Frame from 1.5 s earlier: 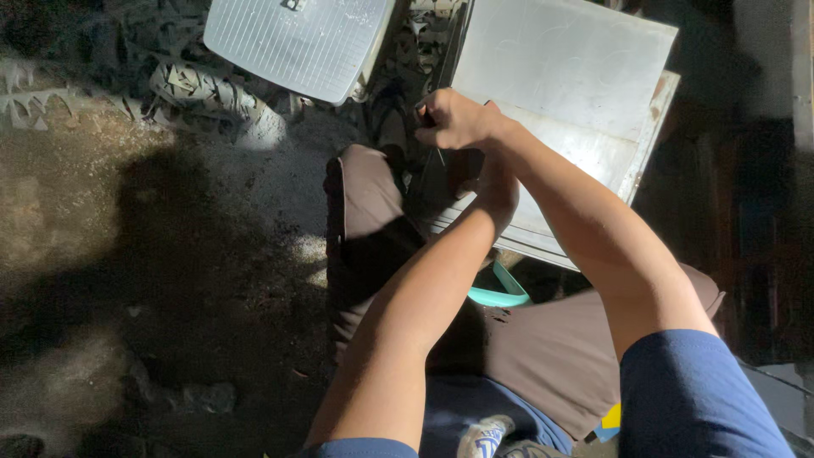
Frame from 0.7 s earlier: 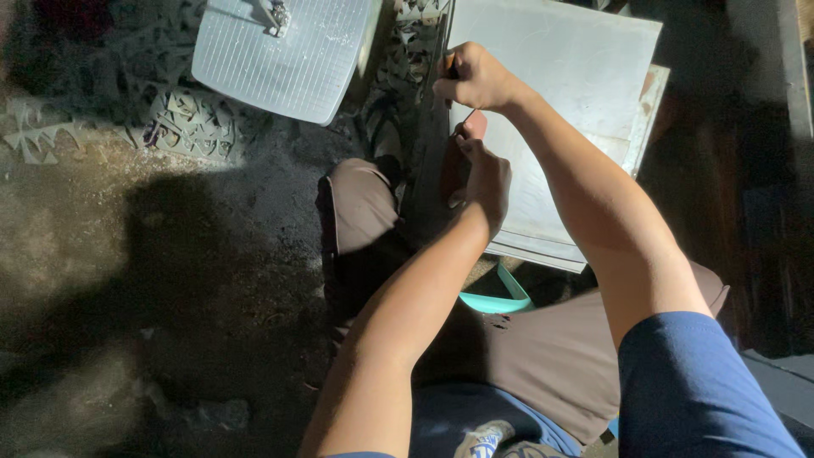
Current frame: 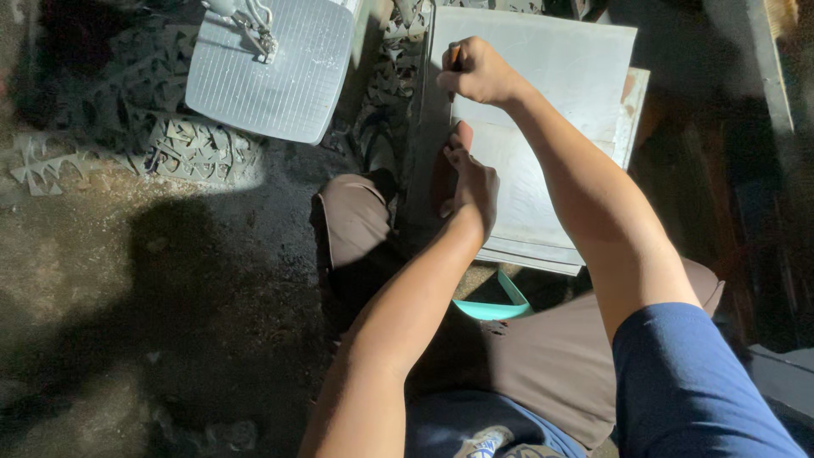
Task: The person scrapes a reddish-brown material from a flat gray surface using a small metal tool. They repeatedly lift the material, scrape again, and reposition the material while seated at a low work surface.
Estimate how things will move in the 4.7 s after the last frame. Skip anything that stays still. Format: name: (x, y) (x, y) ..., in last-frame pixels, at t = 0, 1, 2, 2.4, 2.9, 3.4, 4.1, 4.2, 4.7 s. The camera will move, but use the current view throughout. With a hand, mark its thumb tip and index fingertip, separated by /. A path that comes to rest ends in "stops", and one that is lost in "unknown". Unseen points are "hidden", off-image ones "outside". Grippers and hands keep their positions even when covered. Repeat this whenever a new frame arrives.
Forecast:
metal awl with brown handle: (454, 74) (685, 193) (669, 219) (605, 210) (651, 202) (622, 209) (671, 190) (661, 171) (628, 180)
reddish-brown flat template: (449, 165) (450, 191) (490, 157) (579, 198) (632, 259) (624, 264) (660, 251) (659, 236) (641, 246)
gray rectangular sheet: (529, 184) (529, 184) (529, 184) (529, 184) (515, 190) (515, 199) (535, 212) (541, 231) (541, 231)
left hand: (437, 202)/(454, 167) (454, 187)/(435, 163) (483, 153)/(485, 157) (534, 223)/(540, 204) (435, 178)/(420, 160) (437, 191)/(417, 162) (477, 166)/(468, 124) (503, 166)/(505, 123) (556, 169)/(558, 132)
right hand: (443, 82)/(460, 84) (692, 180)/(693, 199) (670, 204)/(665, 200) (577, 207)/(598, 192) (606, 193)/(613, 208) (575, 209)/(589, 219) (619, 192)/(632, 195) (608, 185)/(623, 181) (585, 198)/(601, 197)

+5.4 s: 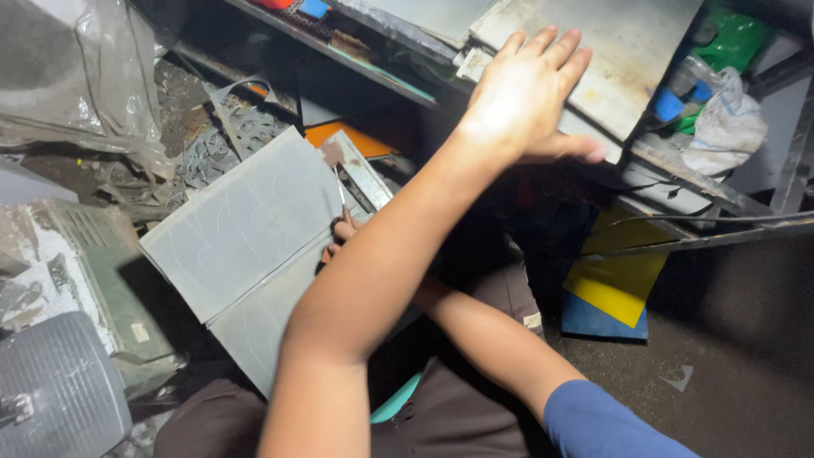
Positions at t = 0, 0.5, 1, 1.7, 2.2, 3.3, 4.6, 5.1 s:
metal awl with brown handle: (347, 216) (360, 217) (374, 219) (365, 201) (368, 199) (319, 283) (440, 212) (420, 198)
reddish-brown flat template: hidden hidden (395, 245) (346, 235) (350, 233) (277, 293) (351, 245) (353, 242)
gray rectangular sheet with stained corner: (604, 38) (442, 171) (277, 290) (283, 293) (289, 289) (275, 302) stops
left hand: (589, 148)/(582, 43) (281, 280)/(277, 260) (202, 335)/(214, 329) (229, 333)/(190, 333) (226, 332)/(195, 328) (268, 274)/(278, 278) (372, 267)/(332, 221) (375, 264)/(333, 220)
right hand: (333, 241)/(342, 243) (383, 214)/(381, 220) (381, 207)/(365, 225) (341, 217)/(355, 220) (346, 214)/(358, 220) (311, 313)/(310, 303) (421, 206)/(411, 191) (414, 188)/(411, 193)

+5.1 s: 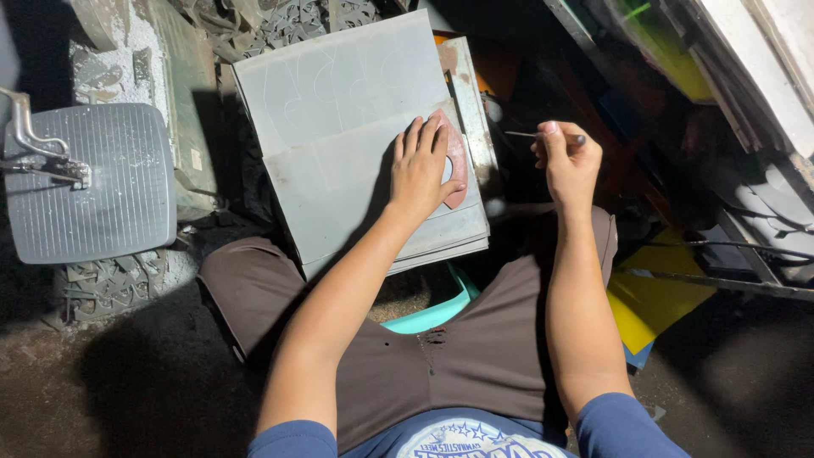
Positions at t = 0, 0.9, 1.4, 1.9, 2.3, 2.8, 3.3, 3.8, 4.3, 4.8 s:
metal awl with brown handle: (547, 136) (549, 139) (547, 140) (509, 113) (488, 107) (487, 108) (487, 110) (497, 127) (507, 148) (510, 167)
left hand: (460, 188)/(443, 128) (461, 191)/(444, 129) (460, 187)/(444, 136) (456, 195)/(441, 142) (452, 189)/(441, 149) (452, 189)/(441, 153) (451, 192)/(440, 145) (451, 190)/(440, 131) (454, 194)/(443, 135) (453, 194)/(441, 146)
right hand: (548, 122)/(538, 128) (536, 129)/(538, 131) (535, 131)/(537, 132) (501, 105)/(499, 107) (482, 95)/(480, 106) (479, 95)/(478, 106) (480, 99)/(477, 109) (490, 116)/(488, 128) (503, 136)/(500, 147) (504, 156)/(501, 167)

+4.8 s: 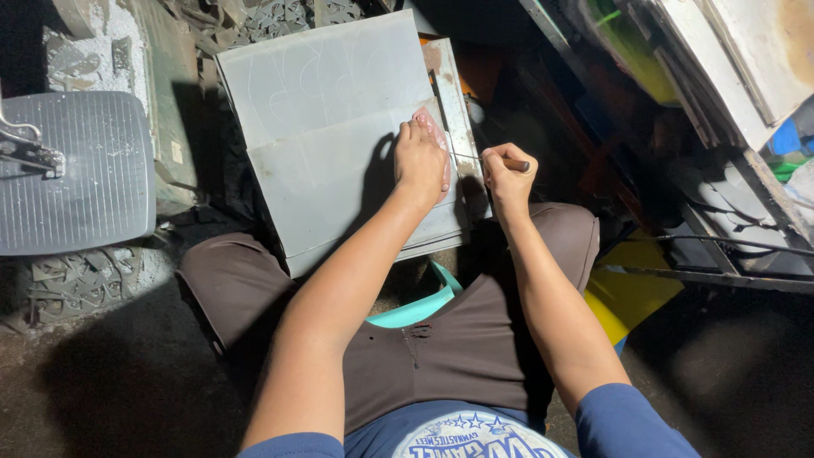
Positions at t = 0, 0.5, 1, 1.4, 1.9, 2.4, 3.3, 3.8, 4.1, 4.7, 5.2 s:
metal awl with brown handle: (492, 160) (487, 193) (471, 217) (460, 229) (455, 229) (456, 244) (446, 225) (451, 224) (457, 231) (511, 203) hidden
left hand: (437, 188)/(425, 140) (435, 184)/(427, 139) (434, 180)/(424, 136) (432, 175)/(425, 133) (433, 170)/(429, 130) (435, 165)/(430, 125) (431, 157)/(432, 149) (431, 155)/(433, 151) (422, 167)/(426, 156) (418, 190)/(430, 153) (429, 181)/(428, 140)
right hand: (486, 149)/(484, 160) (480, 182)/(478, 190) (467, 206)/(467, 213) (457, 215)/(456, 219) (451, 218)/(452, 223) (445, 234)/(445, 241) (434, 210)/(436, 211) (443, 210)/(444, 213) (452, 219)/(453, 224) (499, 195)/(500, 191) (445, 191)/(443, 162)

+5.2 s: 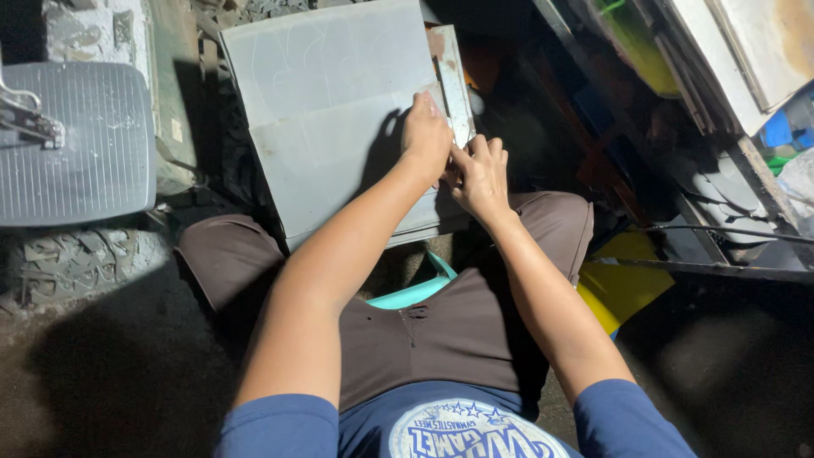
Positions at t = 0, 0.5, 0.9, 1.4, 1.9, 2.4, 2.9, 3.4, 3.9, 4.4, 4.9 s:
metal awl with brown handle: hidden hidden hidden hidden (470, 157) (461, 152) (462, 152) (454, 164) (444, 171) (429, 169) (496, 153)
left hand: (433, 168)/(432, 128) (417, 141)/(404, 100) (330, 117)/(317, 116) (436, 189)/(425, 118) (431, 183)/(424, 113) (431, 185)/(424, 113) (430, 185)/(424, 113) (419, 178)/(424, 113) (423, 178)/(421, 113) (410, 163)/(425, 110) (424, 167)/(421, 120)
right hand: (448, 176)/(446, 147) (441, 177)/(444, 148) (444, 175)/(447, 146) (443, 178)/(446, 148) (461, 148)/(459, 149) (451, 145)/(449, 149) (451, 144)/(450, 147) (445, 157)/(453, 159) (437, 169)/(446, 174) (423, 168)/(431, 173) (478, 139)/(479, 139)

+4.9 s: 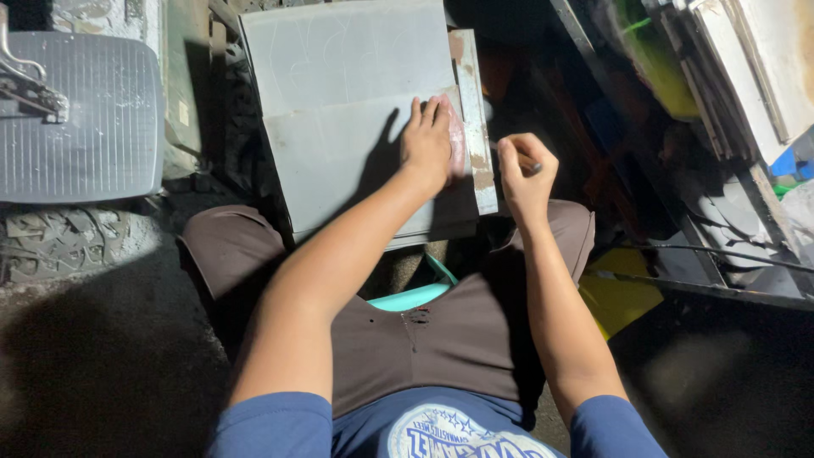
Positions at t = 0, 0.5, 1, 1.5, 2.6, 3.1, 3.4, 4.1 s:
metal awl with brown handle: (516, 158) (504, 155) (492, 152) (513, 62) (446, 84) (446, 84) (447, 84) (448, 70)
left hand: (440, 167)/(441, 120) (458, 171)/(462, 135) (476, 166)/(463, 131) (451, 175)/(466, 132) (461, 184)/(476, 146) (462, 184)/(477, 147) (464, 184)/(477, 147) (451, 172)/(465, 130)
right hand: (500, 142)/(500, 143) (467, 183)/(470, 151) (478, 179)/(484, 150) (505, 64)/(498, 53) (441, 96)/(452, 101) (443, 97)/(452, 103) (442, 97)/(456, 104) (440, 80)/(452, 87)

